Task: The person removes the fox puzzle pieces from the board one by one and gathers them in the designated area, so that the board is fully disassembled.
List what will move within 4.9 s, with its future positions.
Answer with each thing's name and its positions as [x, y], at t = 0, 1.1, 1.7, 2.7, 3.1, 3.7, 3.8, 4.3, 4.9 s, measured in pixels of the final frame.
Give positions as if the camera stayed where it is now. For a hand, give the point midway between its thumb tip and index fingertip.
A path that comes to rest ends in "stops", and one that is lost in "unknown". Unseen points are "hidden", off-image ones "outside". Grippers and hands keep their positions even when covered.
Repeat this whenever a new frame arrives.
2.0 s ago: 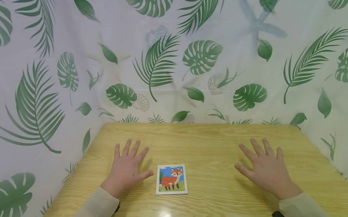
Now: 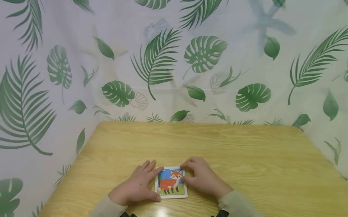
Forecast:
puzzle piece with fox face: [179, 173] [179, 173] [179, 173] [178, 172] [180, 171] [185, 169] [186, 168] [199, 166] [214, 170]
right hand: [185, 167] [184, 169] [184, 170] [182, 165] [186, 164] [192, 162] [194, 161] [204, 158] [217, 161]

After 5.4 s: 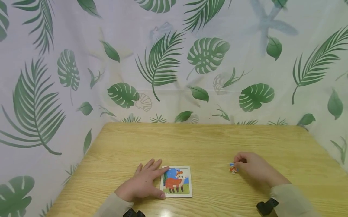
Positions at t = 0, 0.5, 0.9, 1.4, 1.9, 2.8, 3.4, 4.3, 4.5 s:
right hand: [234, 160] [237, 160] [236, 160] [236, 160] [236, 157] [227, 157] [215, 159] [195, 163] [191, 163]

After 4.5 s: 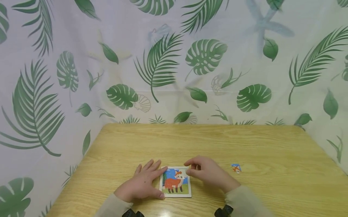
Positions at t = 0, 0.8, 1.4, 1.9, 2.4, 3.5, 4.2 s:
right hand: [189, 163] [183, 166] [184, 167] [184, 168] [183, 168] [182, 167] [183, 165]

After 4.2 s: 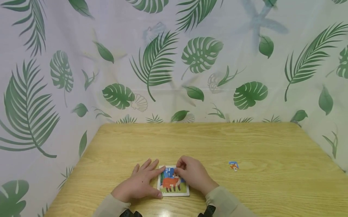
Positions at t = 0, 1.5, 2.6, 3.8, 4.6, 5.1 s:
blue puzzle piece with fox ear: [173, 171] [186, 165] [216, 162] [219, 166] stops
right hand: [181, 164] [195, 158] [222, 156] stops

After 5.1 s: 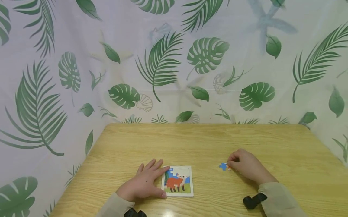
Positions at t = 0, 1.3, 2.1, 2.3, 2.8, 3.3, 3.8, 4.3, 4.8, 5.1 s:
right hand: [228, 159] [229, 152] [215, 154] [210, 156] [197, 159] [186, 162] [179, 165] stops

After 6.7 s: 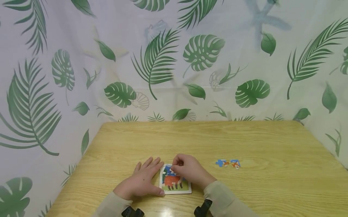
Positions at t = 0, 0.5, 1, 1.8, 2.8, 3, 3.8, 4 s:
puzzle piece with sky and treetop: [169, 169] [178, 163] [186, 159] [202, 157] [209, 163] stops
right hand: [178, 162] [187, 155] [195, 152] [209, 151] [214, 155] stops

